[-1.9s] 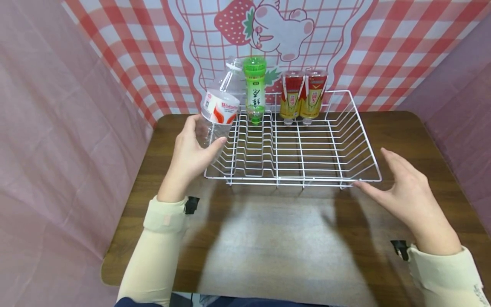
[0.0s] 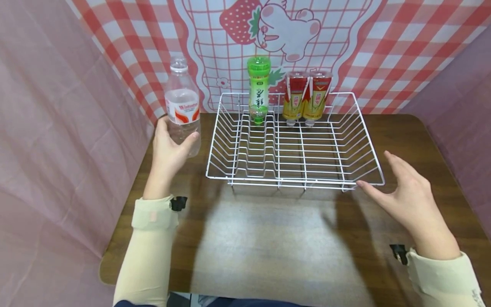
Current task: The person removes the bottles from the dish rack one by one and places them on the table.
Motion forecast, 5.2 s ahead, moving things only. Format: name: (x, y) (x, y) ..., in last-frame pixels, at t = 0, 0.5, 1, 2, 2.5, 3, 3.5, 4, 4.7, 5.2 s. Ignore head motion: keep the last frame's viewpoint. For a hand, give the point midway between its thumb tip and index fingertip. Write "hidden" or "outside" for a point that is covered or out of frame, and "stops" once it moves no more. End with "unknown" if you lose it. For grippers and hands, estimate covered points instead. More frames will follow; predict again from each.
clear water bottle with white and orange label: (183, 109) (179, 112) (174, 114) (174, 122) (178, 125) (179, 128) (180, 129) (181, 133) (186, 136) (187, 138)
left hand: (191, 126) (188, 128) (184, 129) (184, 134) (186, 137) (187, 139) (189, 140) (191, 142) (195, 144) (197, 147)

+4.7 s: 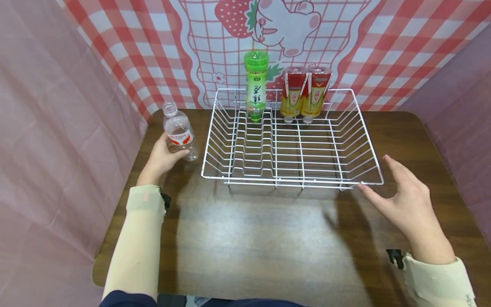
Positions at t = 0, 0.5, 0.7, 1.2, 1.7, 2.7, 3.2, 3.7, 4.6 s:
left hand: (190, 142) (192, 146) (192, 146) (190, 146) (185, 141) (174, 126) (173, 122) (170, 117) (174, 123)

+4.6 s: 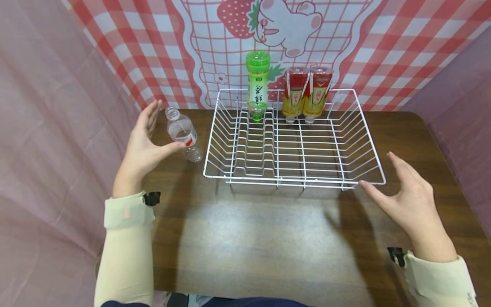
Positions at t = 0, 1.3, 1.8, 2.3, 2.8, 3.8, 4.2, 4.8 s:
left hand: (176, 123) (189, 138) (198, 145) (208, 151) (214, 156) (224, 162) stops
right hand: (378, 169) (373, 158) (371, 153) (367, 150) (367, 148) (368, 145) (366, 141) (364, 133)

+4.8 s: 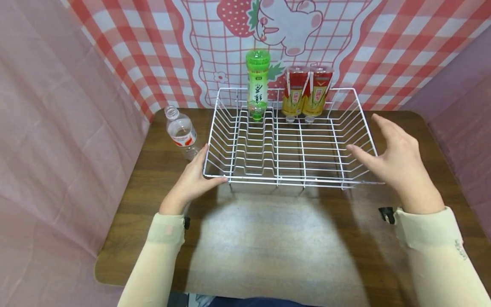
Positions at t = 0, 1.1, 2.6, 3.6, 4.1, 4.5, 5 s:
right hand: (365, 132) (361, 113) (350, 100) (345, 97) (342, 94) (336, 93) (336, 94)

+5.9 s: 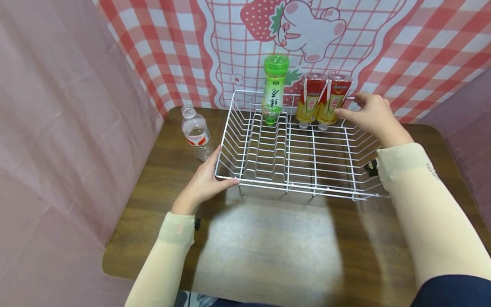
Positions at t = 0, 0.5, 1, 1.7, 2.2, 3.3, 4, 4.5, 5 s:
bottle with red and yellow label: (333, 101) (333, 101) (333, 101) (333, 101) (333, 101) (333, 100) (335, 102) (340, 100) (343, 99)
right hand: (350, 102) (349, 107) (344, 107) (337, 107) (335, 108) (331, 108) (335, 109) (339, 107) (343, 104)

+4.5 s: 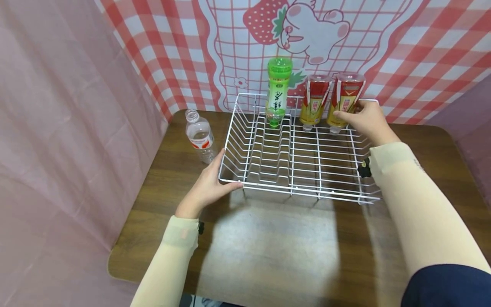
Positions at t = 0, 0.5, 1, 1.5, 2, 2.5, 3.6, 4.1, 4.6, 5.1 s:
right hand: (343, 109) (348, 106) (350, 105) (351, 104) (351, 105) (352, 105) (350, 110) (349, 114) (348, 118) (345, 121)

